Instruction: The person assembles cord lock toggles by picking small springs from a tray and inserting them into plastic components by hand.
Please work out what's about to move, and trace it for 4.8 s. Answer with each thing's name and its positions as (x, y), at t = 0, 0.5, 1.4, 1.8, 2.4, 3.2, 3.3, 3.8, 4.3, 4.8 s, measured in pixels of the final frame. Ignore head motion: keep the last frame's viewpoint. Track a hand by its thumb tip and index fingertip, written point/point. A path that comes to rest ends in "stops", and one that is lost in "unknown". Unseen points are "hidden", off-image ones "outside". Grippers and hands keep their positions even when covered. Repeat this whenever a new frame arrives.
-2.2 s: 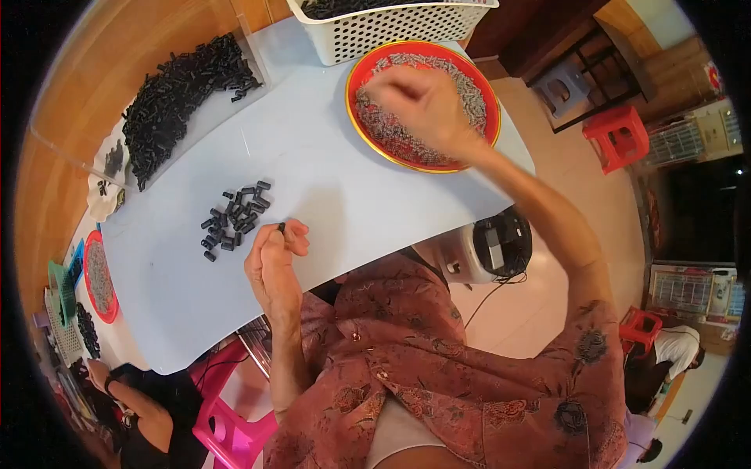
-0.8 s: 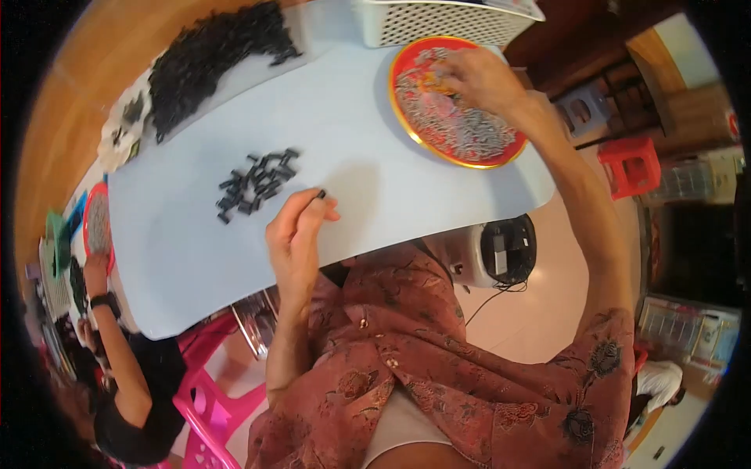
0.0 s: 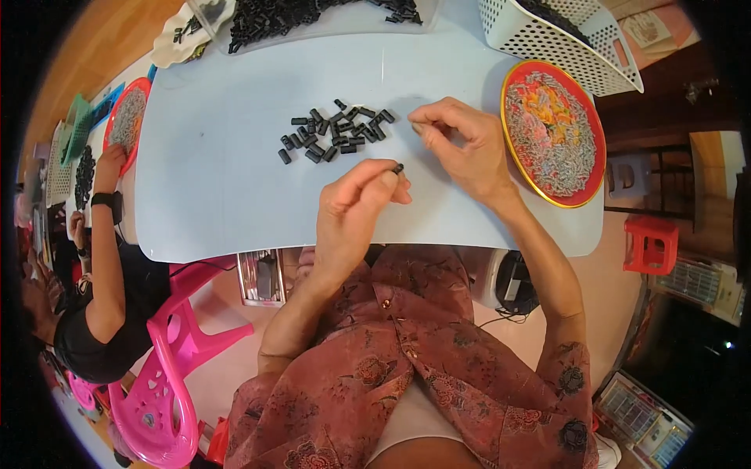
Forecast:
small black plastic plunger: (398, 169) (382, 174) (373, 173) (372, 175) (375, 175) (366, 168) stops
small metal spring: (412, 122) hidden hidden hidden hidden (382, 160) (375, 168) hidden hidden hidden
left hand: (383, 174)/(398, 171) (379, 185)/(376, 172) (376, 186)/(371, 169) (372, 187)/(369, 176) (372, 188)/(369, 177) (365, 183)/(364, 169) stops
right hand: (420, 132)/(412, 123) (429, 132)/(423, 121) (385, 168)/(378, 161) (392, 166)/(385, 161) (438, 141)/(436, 133) (394, 155)/(380, 150) (391, 165)/(375, 158) stops

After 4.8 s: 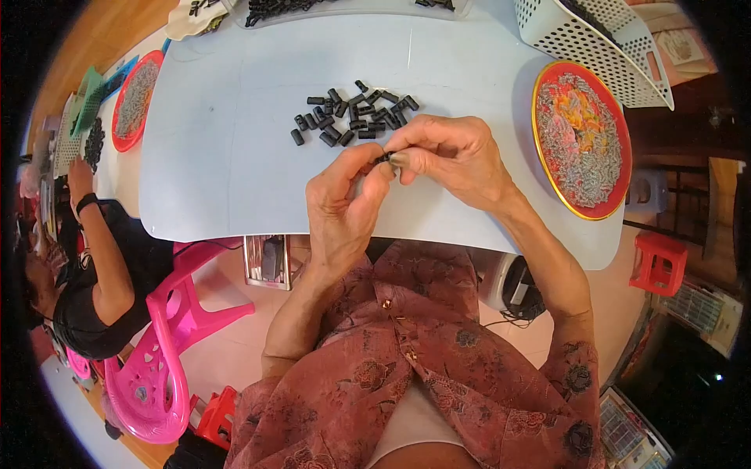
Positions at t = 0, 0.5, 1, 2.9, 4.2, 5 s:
left hand: (383, 173)/(380, 157) (380, 167)/(379, 154) (382, 166)/(380, 155) (620, 433)/(624, 425) outside outside
right hand: (407, 158)/(391, 151) (402, 151)/(387, 147) (404, 151)/(389, 147) (404, 136)/(392, 132) (439, 112)/(433, 98) (435, 116)/(428, 101)

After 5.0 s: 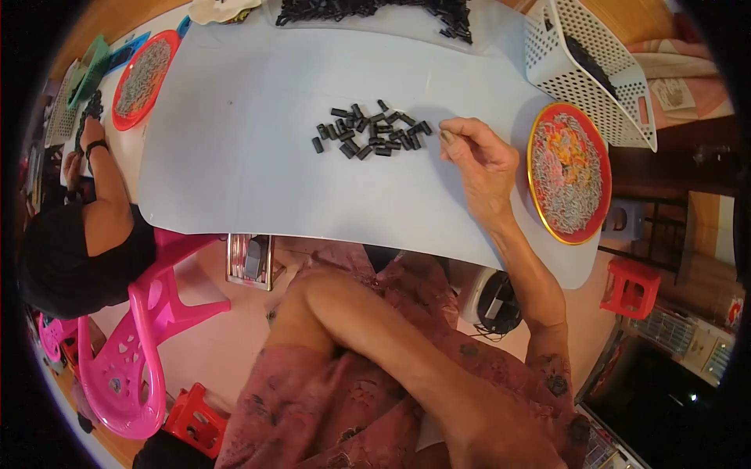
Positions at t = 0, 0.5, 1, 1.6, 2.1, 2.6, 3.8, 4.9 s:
right hand: (446, 142)/(441, 128) (450, 138)/(445, 125) (443, 139)/(440, 124) (456, 121)/(454, 109) (445, 112)/(442, 100) (486, 103)/(479, 94) (436, 171)/(431, 165) (466, 121)/(463, 114)

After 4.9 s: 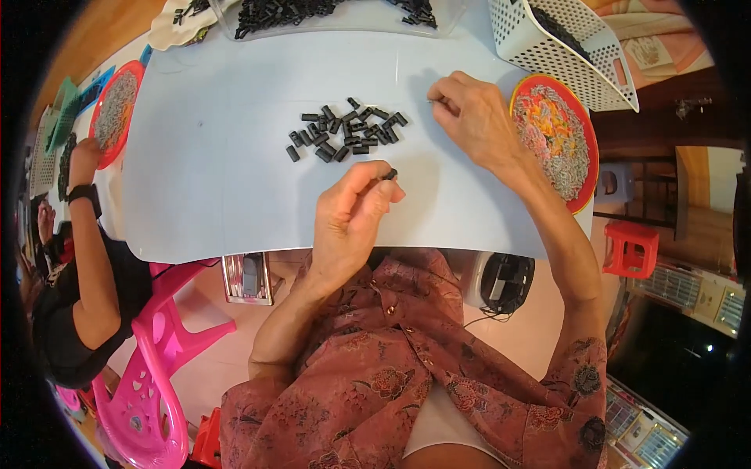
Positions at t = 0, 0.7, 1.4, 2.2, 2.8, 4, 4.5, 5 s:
small black plastic plunger: (390, 175) (391, 180) (412, 181) (416, 166) (418, 156) stops
black plastic cord lock barrel: hidden hidden (406, 140) (422, 141) (400, 147) (392, 180) (382, 176) (379, 174)
left hand: (387, 185)/(392, 174) (397, 196)/(397, 181) (408, 192)/(408, 177) (408, 172)/(405, 162) (397, 163)/(396, 142) (394, 194)/(394, 173) (385, 187)/(384, 180) (382, 184)/(383, 177)
right hand: (440, 106)/(436, 99) (331, 112)/(336, 108) (415, 137)/(402, 129) (431, 154)/(424, 132) (432, 150)/(426, 133) (406, 188)/(404, 171) (429, 116)/(423, 109) (407, 133)/(394, 122)

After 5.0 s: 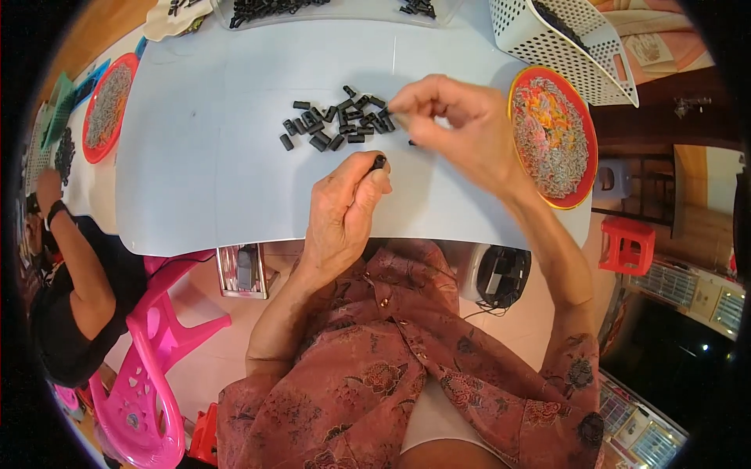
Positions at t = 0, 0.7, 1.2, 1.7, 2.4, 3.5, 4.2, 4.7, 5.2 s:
black plastic cord lock barrel: (378, 163) (379, 160) (373, 166) (362, 165) (365, 164) (366, 165) stops
left hand: (380, 173)/(382, 166) (384, 170)/(385, 166) (380, 176)/(379, 177) (366, 176)/(366, 168) (365, 177)/(367, 165) (371, 175)/(367, 165) (371, 176)/(366, 184) (374, 182)/(370, 177) (372, 183)/(368, 169)
right hand: (407, 121)/(394, 109) (391, 152)/(387, 137) (391, 154)/(389, 147) (398, 91)/(396, 86) (423, 150)/(422, 142) (406, 142)/(385, 130) (389, 155)/(379, 152) (392, 155)/(372, 152) (391, 157)/(380, 156)

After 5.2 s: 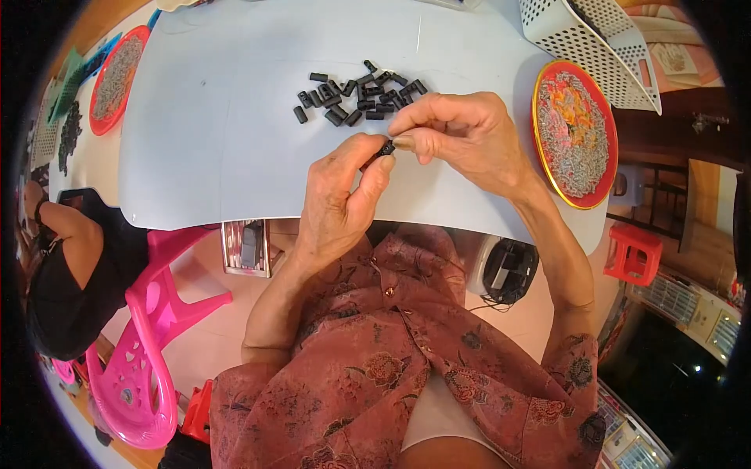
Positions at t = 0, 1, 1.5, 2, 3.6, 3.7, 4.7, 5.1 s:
left hand: (387, 164)/(383, 150) (387, 163)/(388, 152) (387, 164)/(384, 159) (385, 156)/(381, 162) (356, 139)/(373, 173) (355, 140)/(372, 173) (359, 136)/(379, 161) (367, 139)/(375, 168)
right hand: (409, 138)/(398, 135) (400, 135)/(399, 139) (399, 137)/(399, 139) (394, 141)/(393, 141) (391, 151)/(376, 142) (391, 153)/(377, 142) (409, 151)/(376, 131) (400, 153)/(383, 139)

